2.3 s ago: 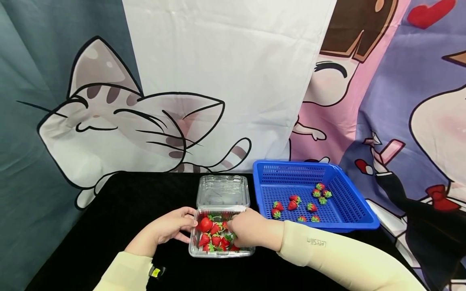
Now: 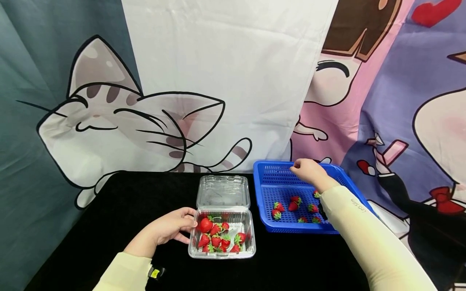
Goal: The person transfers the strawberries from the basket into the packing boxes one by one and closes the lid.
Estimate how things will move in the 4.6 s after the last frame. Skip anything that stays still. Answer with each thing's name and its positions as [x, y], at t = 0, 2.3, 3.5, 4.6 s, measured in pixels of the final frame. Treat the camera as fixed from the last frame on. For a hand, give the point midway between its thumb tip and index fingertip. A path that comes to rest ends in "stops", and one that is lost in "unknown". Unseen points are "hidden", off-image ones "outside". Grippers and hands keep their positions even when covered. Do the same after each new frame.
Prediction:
red strawberry: [317, 194] hidden [254, 194] [229, 227]
right hand: [294, 172] [308, 193] [250, 198] [232, 233]

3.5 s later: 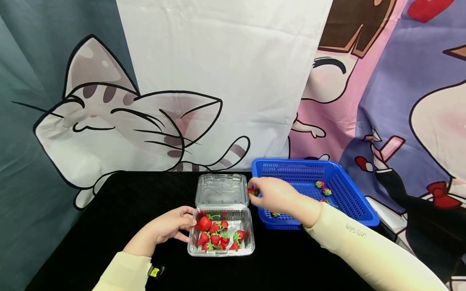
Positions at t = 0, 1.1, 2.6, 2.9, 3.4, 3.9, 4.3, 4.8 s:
red strawberry: [253, 192] [227, 226] stops
red strawberry: [294, 197] [294, 197] [294, 197] [294, 197] [294, 197] [295, 198] [295, 197] [290, 185]
right hand: [249, 196] [231, 231] [279, 171] [287, 177] [290, 192] [291, 196] [293, 195] [287, 186]

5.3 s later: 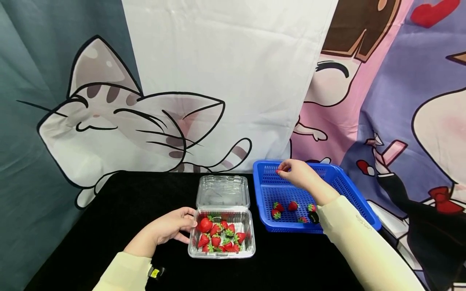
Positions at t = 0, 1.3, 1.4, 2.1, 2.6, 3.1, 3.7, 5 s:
red strawberry: [280, 171] [233, 232] [231, 232] [228, 236] stops
right hand: [278, 173] [229, 237] [228, 237] [226, 237] [235, 227] [272, 209] [296, 200] [291, 206]

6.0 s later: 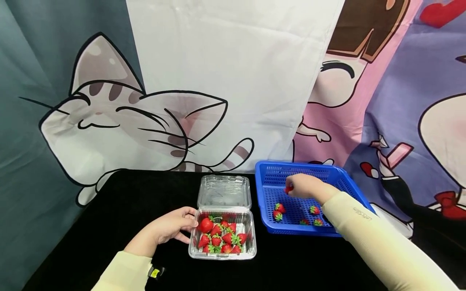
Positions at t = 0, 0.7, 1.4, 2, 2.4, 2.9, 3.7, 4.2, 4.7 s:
red strawberry: [289, 189] [273, 179] [236, 218] [235, 226] [235, 226] [235, 226] [238, 227] stops
right hand: [288, 194] [271, 184] [235, 220] [236, 230] [239, 231] [236, 230] [234, 225] [260, 203] [293, 171]

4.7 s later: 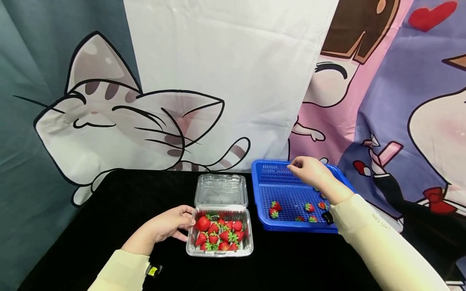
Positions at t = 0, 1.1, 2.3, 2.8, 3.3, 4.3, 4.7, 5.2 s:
red strawberry: hidden hidden hidden [303, 173] [283, 178] [208, 230] stops

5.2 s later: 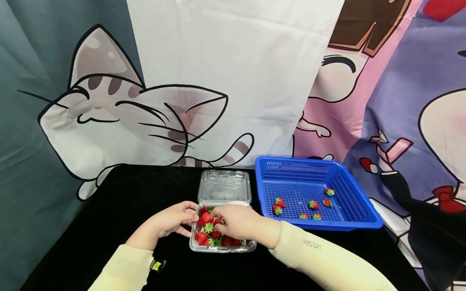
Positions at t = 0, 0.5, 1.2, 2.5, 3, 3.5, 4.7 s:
red strawberry: [329, 192] [329, 192] [329, 192] hidden [328, 195] hidden [252, 200]
right hand: [212, 224] [245, 187] [307, 166] [328, 194] [329, 198] unknown

